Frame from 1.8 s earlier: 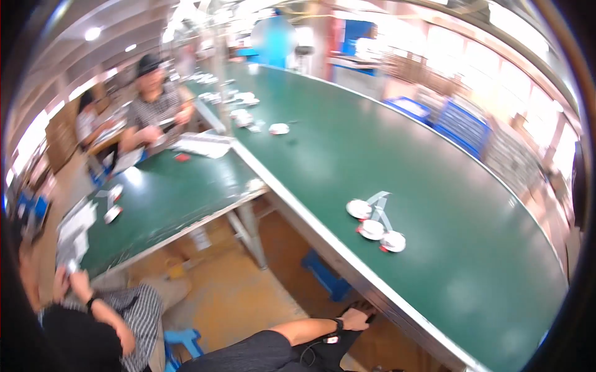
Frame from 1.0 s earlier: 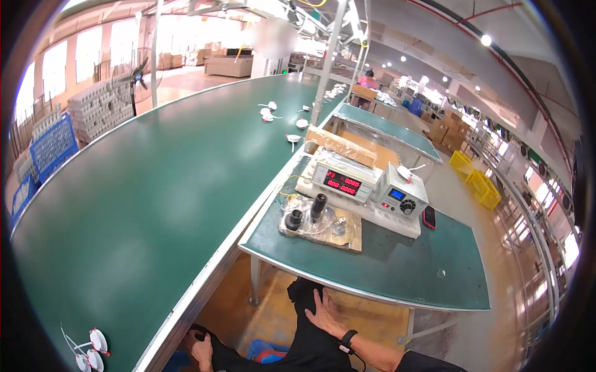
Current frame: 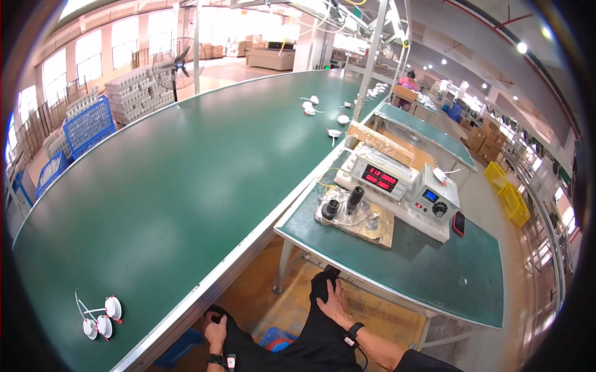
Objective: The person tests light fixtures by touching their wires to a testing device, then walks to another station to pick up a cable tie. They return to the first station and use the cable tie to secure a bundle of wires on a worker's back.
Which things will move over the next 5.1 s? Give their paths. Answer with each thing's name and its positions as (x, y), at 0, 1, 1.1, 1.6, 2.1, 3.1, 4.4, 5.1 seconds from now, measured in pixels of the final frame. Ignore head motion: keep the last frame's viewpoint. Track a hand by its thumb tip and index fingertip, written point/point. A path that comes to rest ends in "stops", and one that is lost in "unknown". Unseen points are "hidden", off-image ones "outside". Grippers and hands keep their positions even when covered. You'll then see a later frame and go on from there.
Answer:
white round downlight with wire: (334, 133) (334, 133) (334, 133) (334, 133) (334, 133) (334, 133) (246, 290) (342, 326)
left hand: (223, 318)/(216, 317) (240, 320)/(231, 311) (237, 317)/(230, 307) (219, 276)/(213, 257) (134, 277)/(133, 267) (193, 329)/(186, 344) (169, 192)/(176, 197) (326, 225)/(330, 227)
right hand: (318, 300)/(330, 280) (324, 301)/(335, 282) (327, 303)/(336, 286) (360, 302)/(351, 288) (289, 155)/(289, 163) (329, 157)/(329, 158) (172, 190)/(172, 184) (336, 238)/(329, 249)

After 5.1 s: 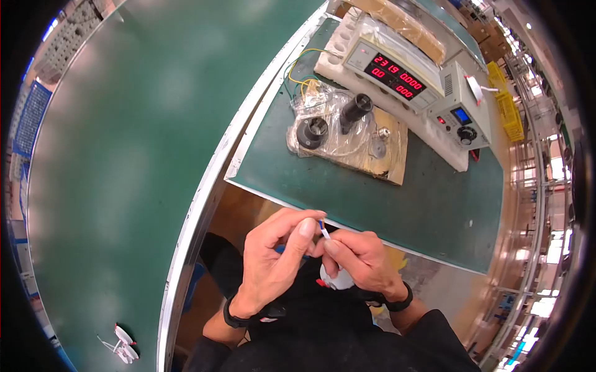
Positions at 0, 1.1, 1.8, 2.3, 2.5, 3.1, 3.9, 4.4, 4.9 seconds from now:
white round downlight with wire: (337, 276) (360, 253) (388, 206) (381, 214) (392, 229) (373, 197) (362, 188) stops
left hand: (309, 224)/(317, 216) (377, 278)/(382, 256) (426, 248)/(425, 227) (423, 231)/(420, 215) (435, 241)/(435, 227) (414, 211)/(412, 196) stops
right hand: (329, 242)/(318, 255) (404, 256)/(385, 255) (424, 185)/(411, 191) (413, 171)/(404, 182) (431, 183)/(421, 194) (395, 158)/(392, 170) stops

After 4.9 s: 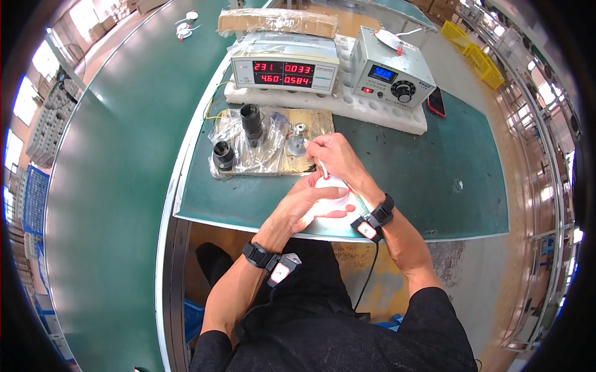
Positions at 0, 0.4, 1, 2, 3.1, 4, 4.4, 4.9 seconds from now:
white round downlight with wire: (332, 192) (331, 192) (331, 193) (329, 193) (123, 294) (134, 351) stops
left hand: (343, 191)/(344, 179) (343, 193)/(345, 179) (342, 192)/(346, 181) (338, 195)/(342, 179) (121, 291)/(121, 284) (141, 326)/(136, 322) (137, 316)/(134, 315) (127, 308)/(123, 301)
right hand: (310, 147)/(313, 160) (310, 147)/(313, 161) (309, 146)/(313, 159) (309, 147)/(312, 159) (321, 147)/(324, 163) (314, 208)/(314, 215) (314, 207)/(313, 213) (461, 155)/(439, 164)

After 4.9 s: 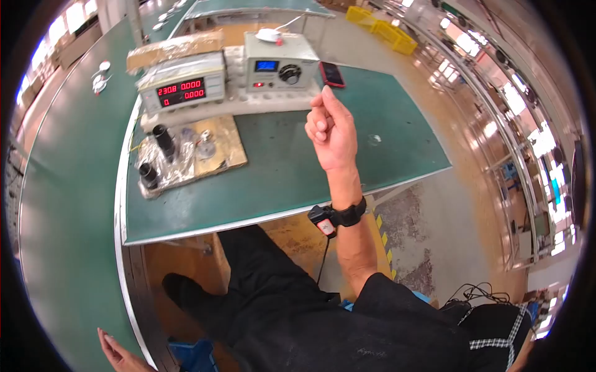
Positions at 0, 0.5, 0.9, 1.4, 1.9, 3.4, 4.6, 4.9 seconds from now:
left hand: (107, 337)/(103, 332) (93, 314)/(93, 306) (83, 291)/(86, 287) (30, 249)/(35, 233) (393, 130)/(366, 125) (502, 236)/(493, 238) (429, 94)/(422, 93) (425, 89)/(418, 89)
right hand: (328, 95)/(311, 110) (437, 124)/(433, 126) outside (85, 58)/(93, 68) (336, 17)/(326, 35) (496, 204)/(489, 211) (504, 139)/(503, 142) (478, 93)/(477, 95)

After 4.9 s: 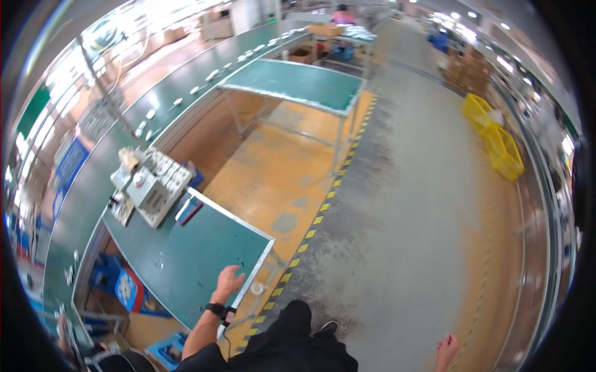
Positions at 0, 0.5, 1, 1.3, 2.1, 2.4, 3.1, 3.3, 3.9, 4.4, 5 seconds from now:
white round downlight with wire: (149, 135) (149, 135) (149, 135) (149, 135) (149, 135) (149, 135) (148, 141) (135, 149) (121, 173) stops
white round downlight with wire: (138, 133) (138, 133) (138, 133) (138, 133) (138, 133) (138, 133) (133, 151) (127, 171) (98, 214) stops
white round downlight with wire: (143, 125) (143, 125) (143, 125) (143, 125) (143, 125) (143, 125) (134, 139) (125, 156) (113, 178) (105, 198) (105, 198)
white round downlight with wire: (151, 113) (151, 113) (151, 113) (151, 113) (151, 113) (151, 113) (139, 134) (136, 149) (122, 169) (110, 187) (110, 187)
white round downlight with wire: (178, 101) (178, 101) (178, 101) (178, 101) (176, 102) (154, 124) (136, 143) (123, 170) (94, 213) stops
white round downlight with wire: (195, 90) (195, 90) (195, 90) (195, 90) (182, 98) (159, 117) (135, 139) (128, 154) (103, 204) stops
left hand: (242, 274)/(237, 267) (247, 219)/(242, 219) (223, 155)/(218, 159) (208, 145)/(203, 152) (165, 120)/(158, 127) (167, 120)/(160, 129) (148, 130)/(150, 143) (135, 140)/(138, 152) (151, 125)/(150, 132) (216, 133)/(219, 138) (296, 130)/(301, 135)
right hand: (446, 334)/(444, 335) (353, 148)/(356, 141) (285, 73)/(290, 68) (253, 64)/(258, 63) (176, 103)/(180, 96) (153, 122)/(154, 118) (134, 135)/(134, 133) (121, 150)/(121, 152) (123, 153)/(121, 155) (145, 134)/(147, 135) (242, 148)/(243, 153)

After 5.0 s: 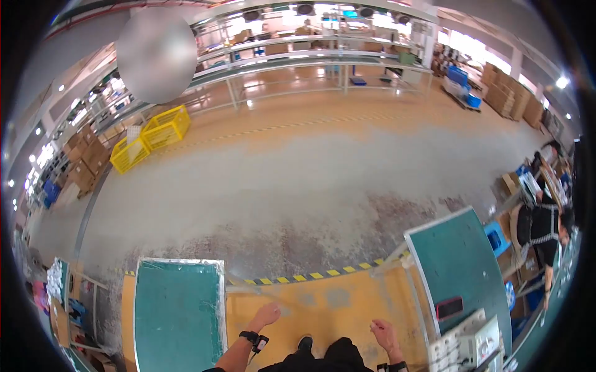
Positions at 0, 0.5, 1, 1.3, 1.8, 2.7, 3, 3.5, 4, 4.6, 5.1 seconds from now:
left hand: (281, 313)/(279, 307) (281, 247)/(280, 246) (308, 206)/(310, 205) (360, 156)/(360, 156) (469, 172)/(469, 175) (513, 228)/(512, 235) (534, 263)/(534, 268) (541, 309)/(540, 316) unknown
right hand: (373, 326)/(374, 324) (355, 231)/(354, 231) (408, 192)/(408, 195) (447, 204)/(446, 208) (470, 229)/(467, 232) (511, 231)/(508, 235) (522, 272)/(519, 275) (531, 290)/(528, 293) (519, 305)/(515, 307) (527, 311)/(525, 315) (532, 309)/(529, 312)

